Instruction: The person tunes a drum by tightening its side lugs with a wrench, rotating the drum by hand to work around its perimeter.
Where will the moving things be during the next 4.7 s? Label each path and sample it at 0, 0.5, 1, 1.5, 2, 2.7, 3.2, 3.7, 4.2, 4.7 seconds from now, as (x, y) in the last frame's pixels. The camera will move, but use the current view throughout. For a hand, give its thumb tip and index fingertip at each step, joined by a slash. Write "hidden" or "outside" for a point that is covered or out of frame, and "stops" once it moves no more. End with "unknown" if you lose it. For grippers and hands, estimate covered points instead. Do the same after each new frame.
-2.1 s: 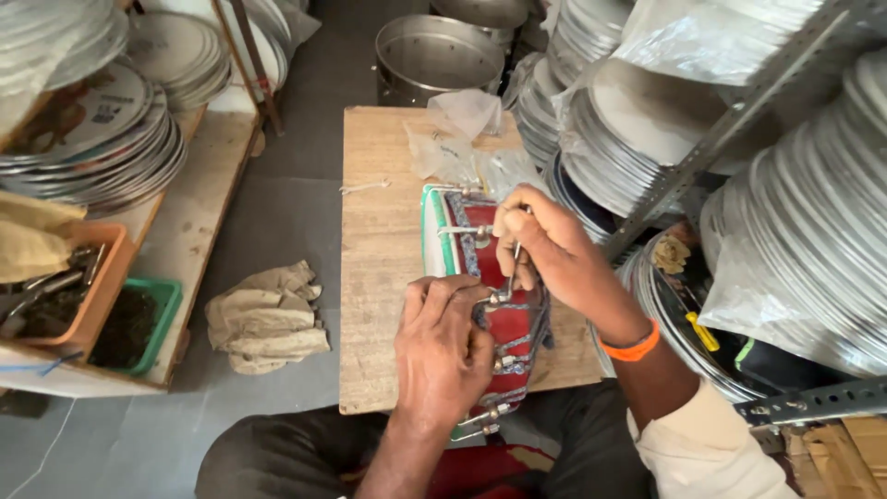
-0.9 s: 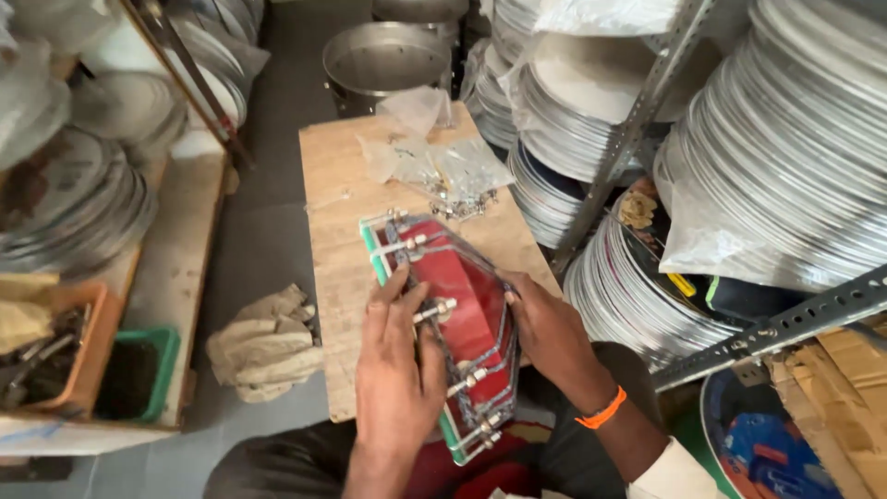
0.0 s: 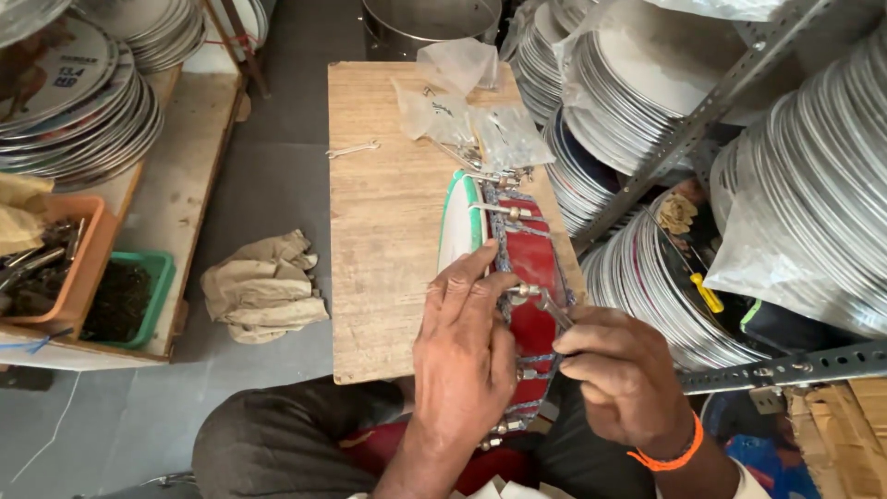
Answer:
red drum with green rim: (506, 302) (495, 289) (489, 321) (507, 324) (482, 315) (480, 299) (480, 288) (473, 288) (466, 293) (459, 298)
steel wrench: (557, 313) (533, 293) (519, 262) (584, 425) hidden hidden (569, 299) (520, 291) (498, 299) (499, 239)
left hand: (491, 323)/(506, 276) (479, 320)/(488, 266) (468, 339)/(483, 281) (469, 333)/(482, 281) (463, 367)/(484, 338) (446, 298)/(456, 246) (456, 298)/(463, 249) (461, 305)/(468, 255) (452, 312)/(456, 257) (462, 327)/(467, 268)
right hand: (575, 377)/(576, 359) (539, 346)/(543, 327) (532, 186)/(515, 208) (578, 396)/(560, 396) (517, 365)/(499, 357) (539, 330)/(529, 317) (625, 342)/(614, 326) (522, 337)/(533, 327) (483, 373)/(490, 343) (495, 170)/(485, 198)

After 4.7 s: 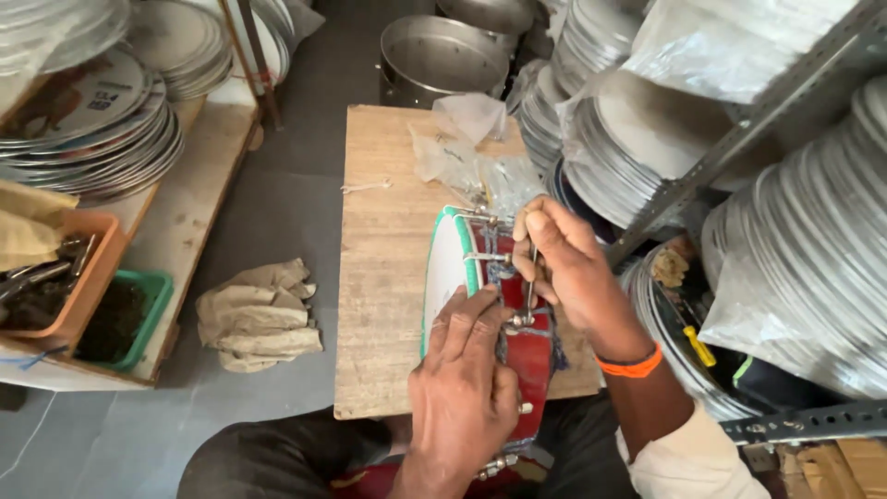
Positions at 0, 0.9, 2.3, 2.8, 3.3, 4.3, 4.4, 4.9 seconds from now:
red drum with green rim: (492, 333) (486, 338) (511, 346) (500, 340) (503, 339) (510, 348) stops
steel wrench: (532, 277) hidden (568, 345) (555, 351) (566, 335) (600, 306) (592, 345) (564, 365)
left hand: (492, 362)/(502, 305) (458, 388)/(469, 338) (493, 362)/(505, 306) (497, 360)/(507, 303) (498, 365)/(508, 305) (507, 379)/(517, 319) stops
right hand: (534, 212)/(520, 236) (533, 415)/(524, 390) (588, 390)/(590, 389) (535, 422)/(545, 407) (581, 376)/(586, 373) (684, 297)/(654, 305) (654, 363)/(646, 361) (549, 421)/(562, 407)

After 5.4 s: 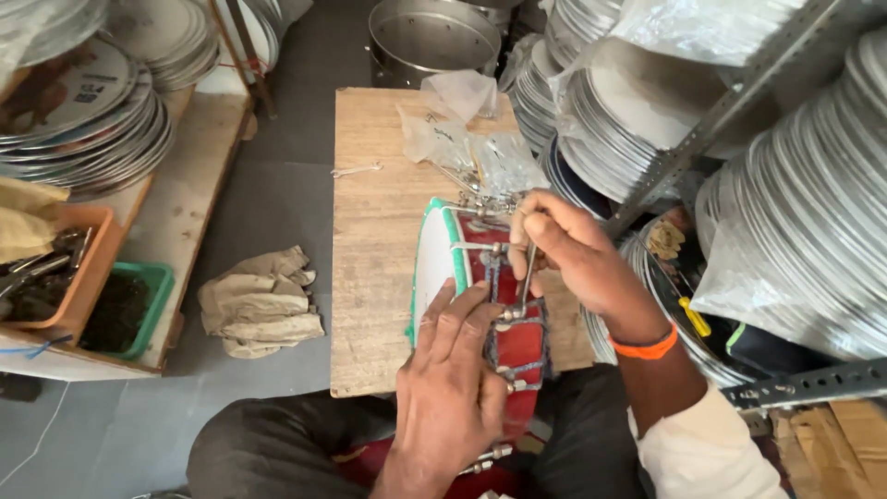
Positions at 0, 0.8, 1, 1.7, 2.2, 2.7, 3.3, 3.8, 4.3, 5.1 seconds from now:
red drum with green rim: (482, 330) (491, 361) (495, 378) (436, 296) (378, 262) (356, 256) (357, 258) (363, 263) (378, 265) (384, 263)
steel wrench: (529, 270) hidden hidden hidden (476, 282) (388, 269) (391, 280) (381, 255) (417, 224) (426, 275)
left hand: (482, 369)/(492, 307) (509, 329)/(512, 273) (516, 339)/(537, 290) (411, 304)/(419, 282) (351, 280)/(357, 245) (341, 283)/(342, 246) (346, 279)/(348, 250) (356, 289)/(358, 251) (366, 284)/(336, 230) (379, 290)/(376, 250)
right hand: (534, 219)/(522, 239) (506, 452)/(491, 440) (487, 446)/(479, 447) (492, 337)/(491, 310) (517, 307)/(514, 302) (406, 304)/(400, 300) (390, 351)/(383, 332) (401, 273)/(392, 261) (433, 159)/(426, 175) (435, 326)/(436, 315)

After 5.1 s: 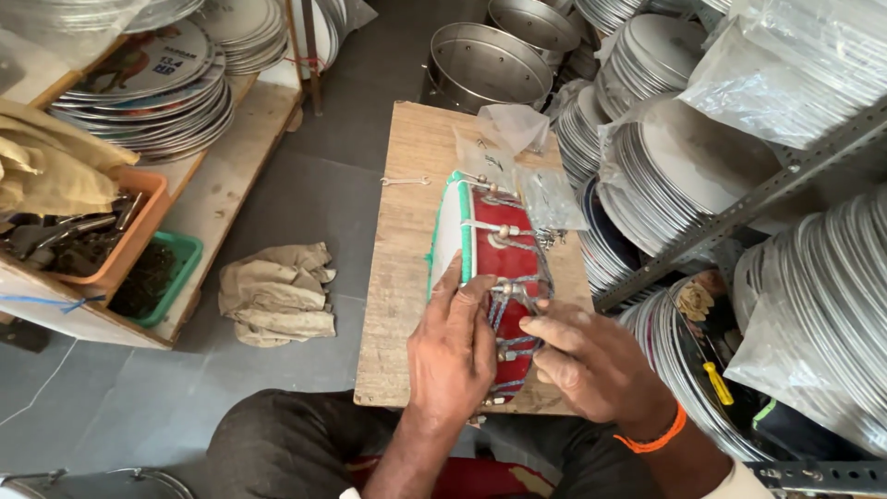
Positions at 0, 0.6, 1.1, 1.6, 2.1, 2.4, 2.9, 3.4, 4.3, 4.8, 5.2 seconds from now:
red drum with green rim: (488, 288) (492, 291) (514, 304) (542, 342) (543, 354) (496, 368) (490, 368) (487, 365) (491, 343) (495, 341) (496, 350)
steel wrench: (534, 308) (535, 300) (559, 297) (553, 336) (544, 334) (552, 331) (574, 335) (576, 334) (594, 376) (572, 370) (556, 321)
left hand: (476, 314)/(484, 274) (482, 317)/(490, 276) (489, 338)/(502, 297) (511, 408)/(508, 373) (521, 364)/(531, 303) (521, 387)/(531, 334) (523, 389)/(530, 346) (525, 395)/(529, 355) (507, 383)/(528, 333) stops
right hand: (533, 360)/(544, 352) (546, 323)/(545, 320) (605, 243)/(585, 247) (557, 329)/(558, 319) (553, 328)/(551, 319) (567, 326)/(565, 323) (596, 345)/(568, 333) (599, 336)/(573, 327) (614, 398)/(618, 402) (571, 412)/(581, 405) (574, 245)/(559, 265)

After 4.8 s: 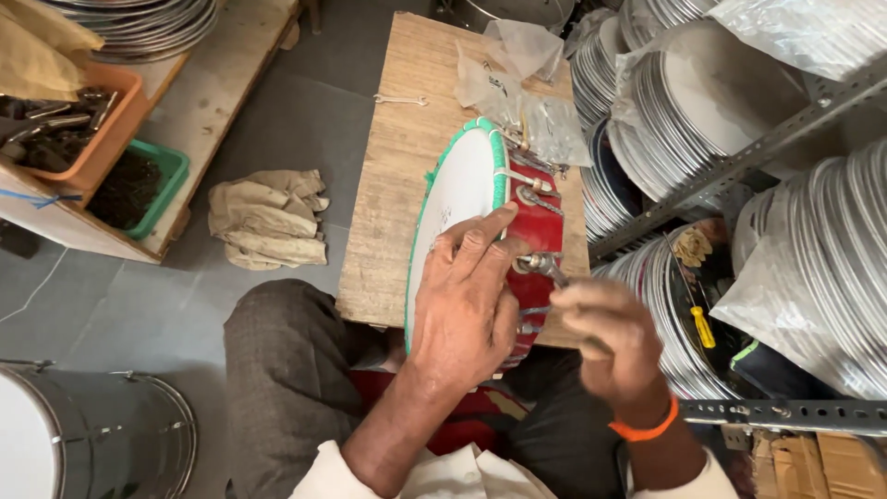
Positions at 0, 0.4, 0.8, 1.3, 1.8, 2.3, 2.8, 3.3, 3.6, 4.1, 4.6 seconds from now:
red drum with green rim: (485, 249) (485, 261) (483, 258) (492, 250) (494, 249) (511, 258) (491, 268) (504, 277) (503, 269) (488, 250) (486, 251)
steel wrench: (561, 281) (549, 237) (588, 258) (562, 285) (561, 278) (567, 232) hidden hidden hidden (651, 282) (579, 268)
left hand: (497, 293)/(521, 242) (498, 294)/(515, 243) (492, 294)/(503, 222) (505, 294)/(519, 239) (507, 292)/(520, 233) (503, 303)/(520, 249) (475, 372)/(490, 337) (496, 384)/(507, 338) (508, 292)/(524, 220) (467, 266)/(481, 206) (474, 276)/(490, 216)
right hand: (557, 323)/(567, 313) (575, 154)/(558, 178) (649, 289)/(632, 282) (546, 343)/(566, 336) (554, 316)/(562, 306) (589, 164)/(563, 179) (533, 365)/(534, 328) (566, 316)/(570, 264) (560, 305)/(566, 254) (693, 256)/(681, 230) (584, 273)/(580, 265)

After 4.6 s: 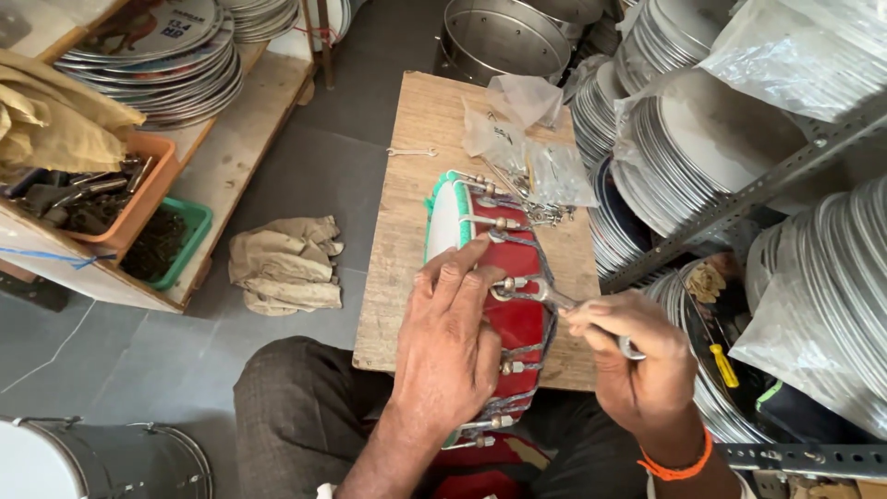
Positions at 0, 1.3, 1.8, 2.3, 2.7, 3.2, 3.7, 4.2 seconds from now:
red drum with green rim: (491, 302) (492, 307) (491, 317) (487, 316) (487, 320) (503, 338) (514, 346) (496, 324)
steel wrench: (582, 316) (548, 302) (548, 273) (549, 327) (545, 329) (560, 271) hidden hidden
left hand: (480, 326)/(493, 268) (490, 336)/(505, 278) (491, 346)/(504, 293) (487, 347)/(504, 294) (488, 352)/(505, 297) (500, 351)/(515, 296) (498, 343)/(494, 311) (515, 348)/(516, 323)
right hand: (587, 321)/(583, 313) (576, 348)/(564, 322) (588, 197)/(566, 211) (556, 370)/(570, 370) (533, 391)/(546, 378) (574, 216)/(552, 227) (549, 425)/(543, 415) (530, 386)/(519, 357)

